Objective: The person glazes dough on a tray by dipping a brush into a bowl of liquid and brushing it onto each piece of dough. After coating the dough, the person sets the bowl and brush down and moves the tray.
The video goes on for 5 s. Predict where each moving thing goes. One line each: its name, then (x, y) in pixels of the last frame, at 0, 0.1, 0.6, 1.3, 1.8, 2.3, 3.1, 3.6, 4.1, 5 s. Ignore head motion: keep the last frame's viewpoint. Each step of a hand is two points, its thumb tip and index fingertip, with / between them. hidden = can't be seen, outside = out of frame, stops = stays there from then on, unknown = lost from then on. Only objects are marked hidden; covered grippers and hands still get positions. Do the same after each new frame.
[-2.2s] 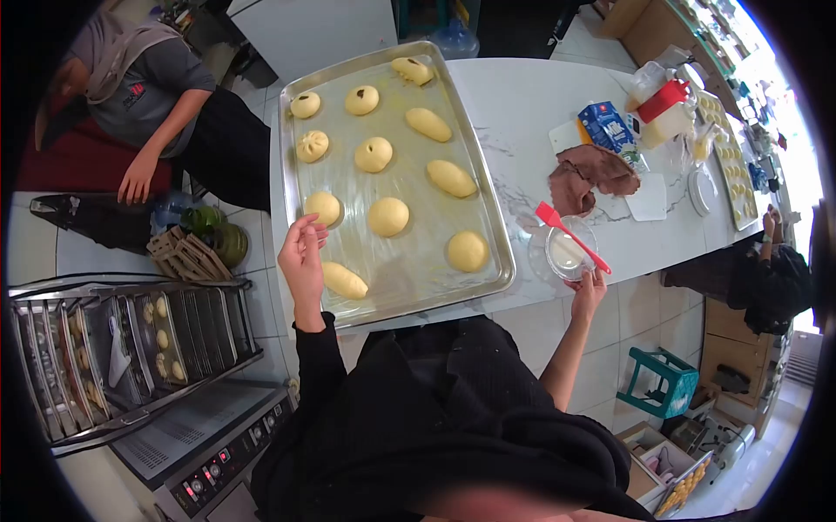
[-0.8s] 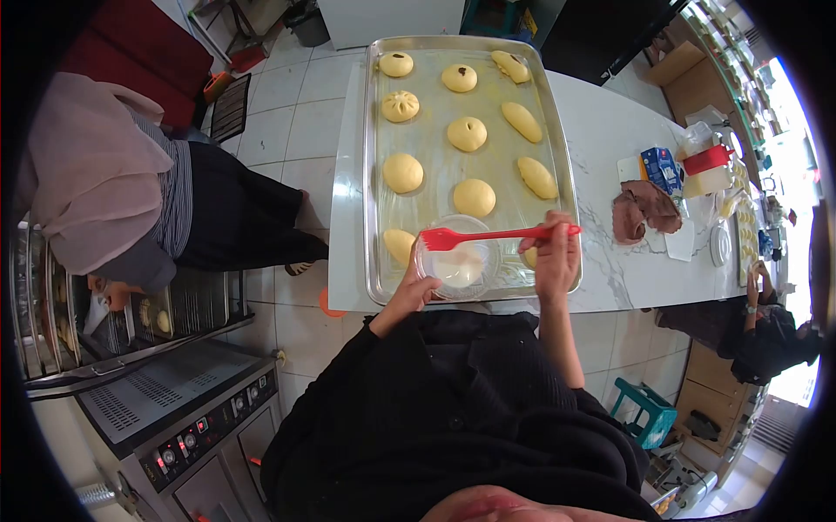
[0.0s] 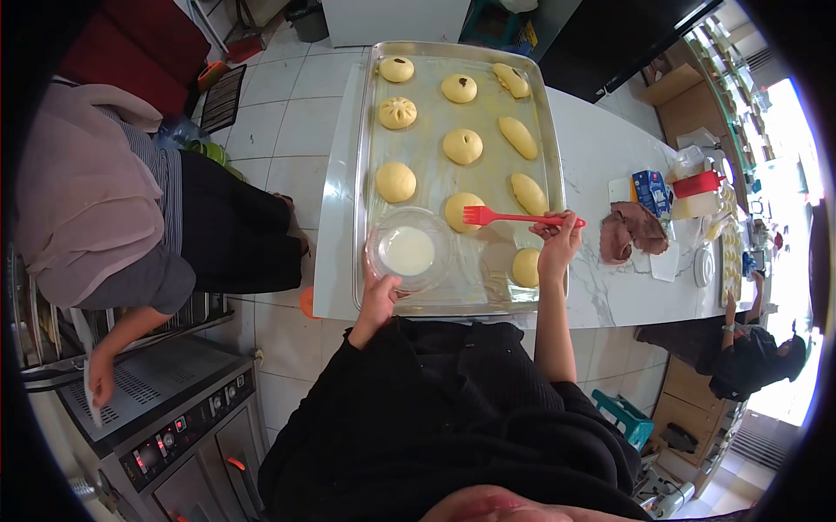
clear bowl of milky glaze: (409, 249) (399, 244) (386, 240) (387, 235) (410, 240) (394, 238) (359, 232) (352, 239) (352, 235) (345, 238)
red silicone pastry brush: (522, 218) (528, 218) (549, 212) (535, 216) (501, 236) (516, 210) (541, 215) (513, 194) (503, 191) (543, 214)
left hand: (394, 280)/(374, 240) (388, 279)/(368, 236) (373, 271)/(353, 234) (376, 269)/(353, 228) (398, 273)/(376, 224) (383, 269)/(360, 224) (351, 263)/(328, 229) (344, 271)/(318, 235) stops
right hand: (576, 214)/(559, 217) (578, 214)/(563, 216) (591, 213)/(578, 211) (556, 228)/(549, 227) (563, 227)/(543, 225) (571, 206)/(554, 206) (583, 216)/(569, 214) (558, 180)/(542, 185) (548, 172)/(535, 180) (577, 221)/(568, 220)

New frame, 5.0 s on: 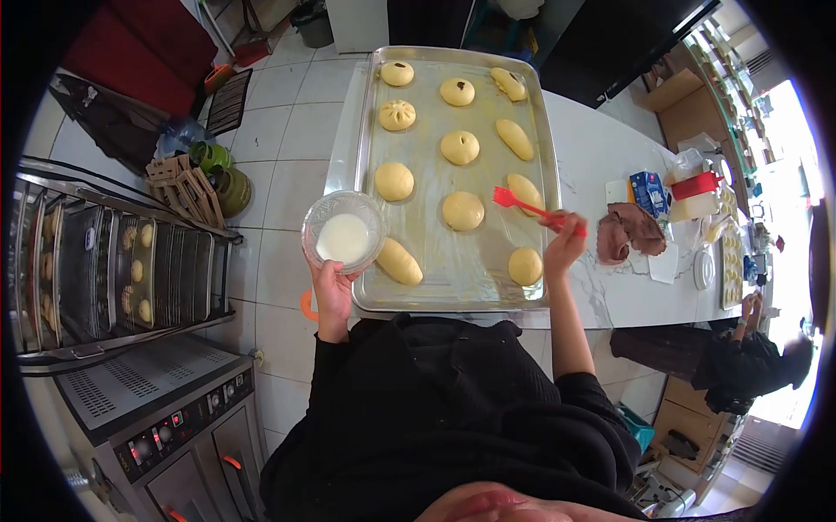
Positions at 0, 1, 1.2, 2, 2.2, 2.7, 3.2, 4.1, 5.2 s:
clear bowl of milky glaze: (344, 232) (332, 231) (326, 229) (320, 228) (322, 230) (354, 232) (352, 246) (309, 246) (296, 251)
red silicone pastry brush: (537, 211) (496, 173) (468, 179) (474, 205) (487, 233) (500, 218) (441, 210) (426, 237) (411, 256)
left hand: (337, 262)/(316, 231) (326, 260)/(299, 231) (321, 260)/(293, 232) (317, 259)/(291, 232) (318, 261)/(290, 231) (345, 265)/(318, 228) (347, 277)/(316, 237) (309, 276)/(277, 250) (297, 282)/(261, 258)
right hand: (571, 217)/(562, 216) (508, 157)/(506, 162) (479, 151)/(480, 157) (486, 187)/(486, 191) (500, 231)/(503, 230) (572, 208)/(547, 209) (497, 181)/(477, 192) (458, 216)/(449, 225) (427, 238)/(424, 247)

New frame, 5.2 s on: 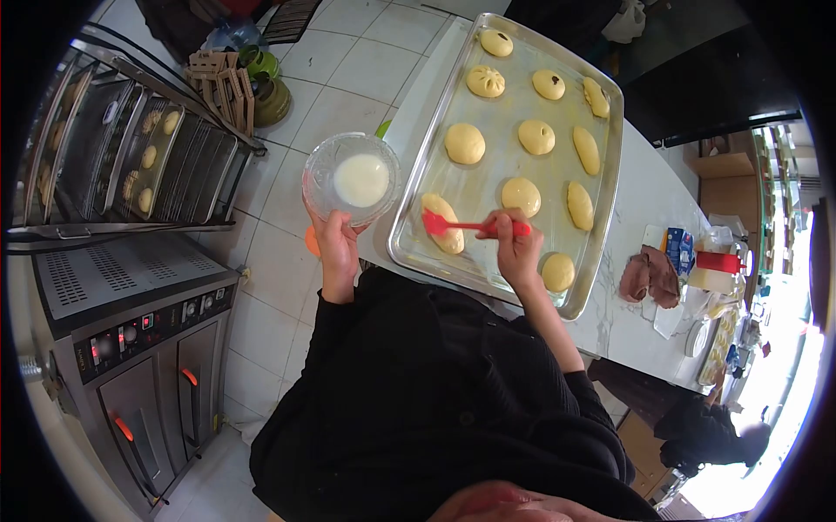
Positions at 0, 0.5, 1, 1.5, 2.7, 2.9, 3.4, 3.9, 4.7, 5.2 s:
clear bowl of milky glaze: (353, 179) (349, 179) (348, 177) (354, 173) (347, 178) (346, 173) (344, 174) (337, 170) (381, 159) (478, 212)
red silicone pastry brush: (475, 226) (468, 219) (501, 211) (516, 231) (518, 246) (520, 230) (521, 227) (487, 198) (513, 256) (560, 263)
left hand: (344, 212)/(308, 174) (342, 213)/(305, 177) (344, 213)/(308, 175) (348, 210)/(313, 167) (343, 213)/(307, 173) (341, 209)/(306, 171) (339, 208)/(307, 171) (330, 201)/(300, 166) (365, 187)/(347, 141) (450, 232)/(455, 176)
right hand: (499, 215)/(492, 222) (488, 208)/(481, 213) (552, 203)/(533, 208) (570, 231)/(551, 238) (565, 242)/(549, 245) (571, 233)/(554, 235) (569, 226)/(551, 230) (538, 192)/(518, 197) (565, 260)/(546, 261) (615, 294)/(589, 282)

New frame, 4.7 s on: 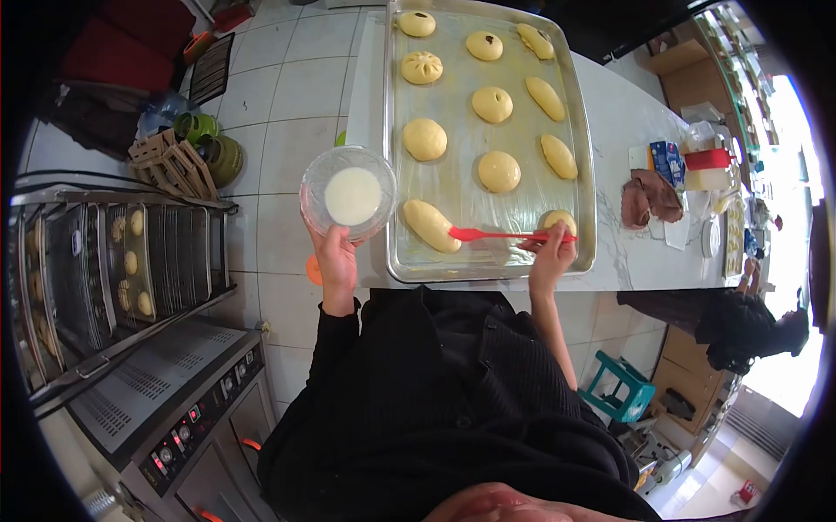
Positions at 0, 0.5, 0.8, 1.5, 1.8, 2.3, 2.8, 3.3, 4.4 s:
clear bowl of milky glaze: (349, 194) (462, 209) (513, 221) (511, 204) (498, 200) (499, 200) (492, 202) stops
red silicone pastry brush: (511, 236) (560, 237) (600, 245) (613, 252) (622, 251) (608, 235) (622, 215) (633, 233) (628, 258)
left hand: (344, 229)/(309, 189) (442, 239)/(427, 182) (496, 250)/(478, 191) (503, 237)/(472, 186) (492, 234)/(459, 186) (494, 235)/(460, 184) (488, 237)/(452, 189) stops
right hand: (562, 223)/(545, 229) (623, 250)/(594, 245) (653, 254)/(632, 255) (649, 253)/(631, 256) (659, 255)/(640, 256) (631, 222)/(620, 232) (647, 202)/(634, 212) (658, 236)/(641, 238) (653, 268)/(637, 270)

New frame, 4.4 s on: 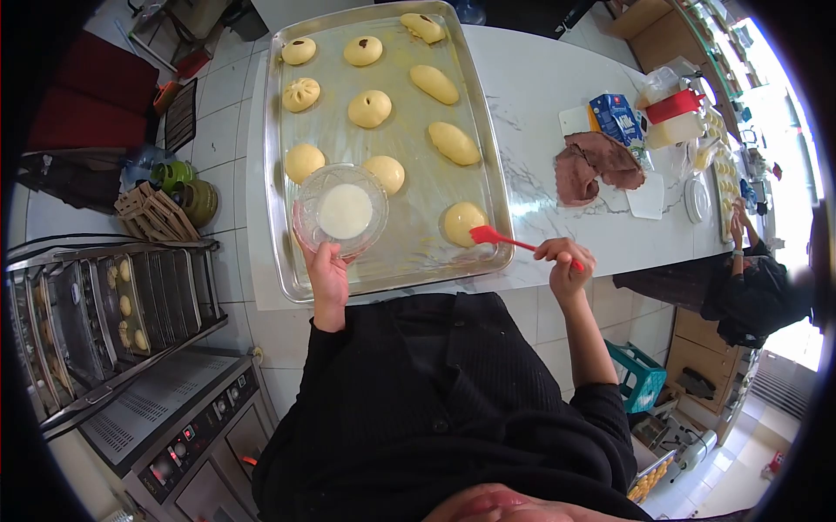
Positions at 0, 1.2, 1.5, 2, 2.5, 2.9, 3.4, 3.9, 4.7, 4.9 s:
clear bowl of milky glaze: (341, 210) (332, 215) (330, 214) (322, 214) (335, 219) (345, 205) (334, 196) (318, 194) (310, 199) (310, 202)
red silicone pastry brush: (525, 245) (484, 240) (471, 199) (480, 198) (382, 200) (433, 157) (527, 148) (517, 140) (480, 115) (501, 125)
left hand: (334, 246)/(301, 207) (326, 252)/(291, 211) (323, 251)/(291, 213) (317, 253)/(286, 213) (330, 254)/(297, 210) (335, 239)/(307, 194) (325, 231)/(297, 190) (313, 228)/(286, 190) (305, 237)/(273, 200) (305, 237)/(274, 204)
right hand: (559, 253)/(549, 258) (479, 229)/(495, 233) (481, 175)/(482, 183) (494, 167)/(496, 181) (426, 165)/(412, 172) (489, 121)/(473, 132) (565, 134)/(558, 139) (555, 122)/(545, 128) (522, 96)/(510, 104) (542, 111)/(531, 118)

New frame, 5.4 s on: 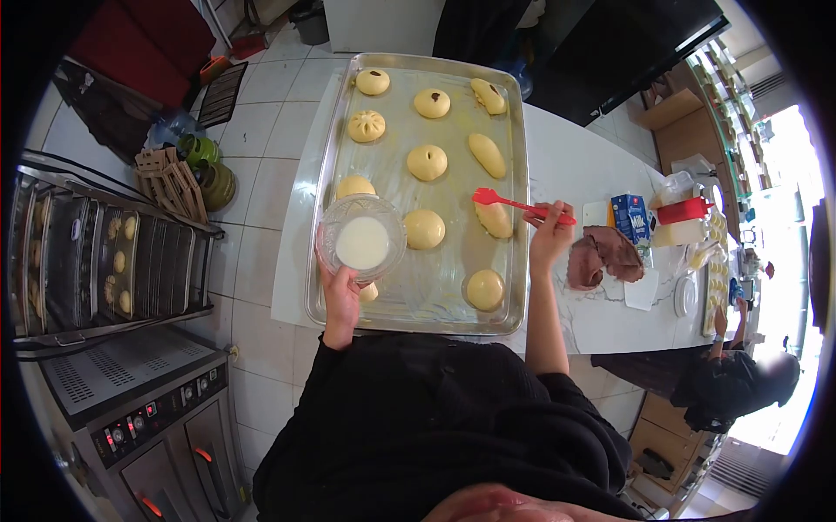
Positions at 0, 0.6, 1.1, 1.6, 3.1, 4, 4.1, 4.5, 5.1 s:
clear bowl of milky glaze: (361, 239) (347, 231) (341, 234) (316, 237) (301, 243) (270, 225) (268, 225) (265, 222) hidden
red silicone pastry brush: (524, 206) (546, 234) (555, 246) (526, 226) (341, 238) (402, 198) (418, 192) (342, 238) (360, 199)
left hand: (352, 272)/(324, 229) (338, 261)/(310, 223) (334, 266)/(306, 226) (313, 272)/(281, 236) (290, 273)/(275, 229) (258, 252)/(247, 218) stops
right hand: (559, 202)/(547, 204) (575, 233)/(566, 234) (581, 241)/(572, 244) (544, 217)/(542, 222) (373, 218)/(366, 227) (446, 185)/(435, 194) (455, 185)/(444, 194) (349, 253)/(358, 254) (384, 190)/(381, 199)

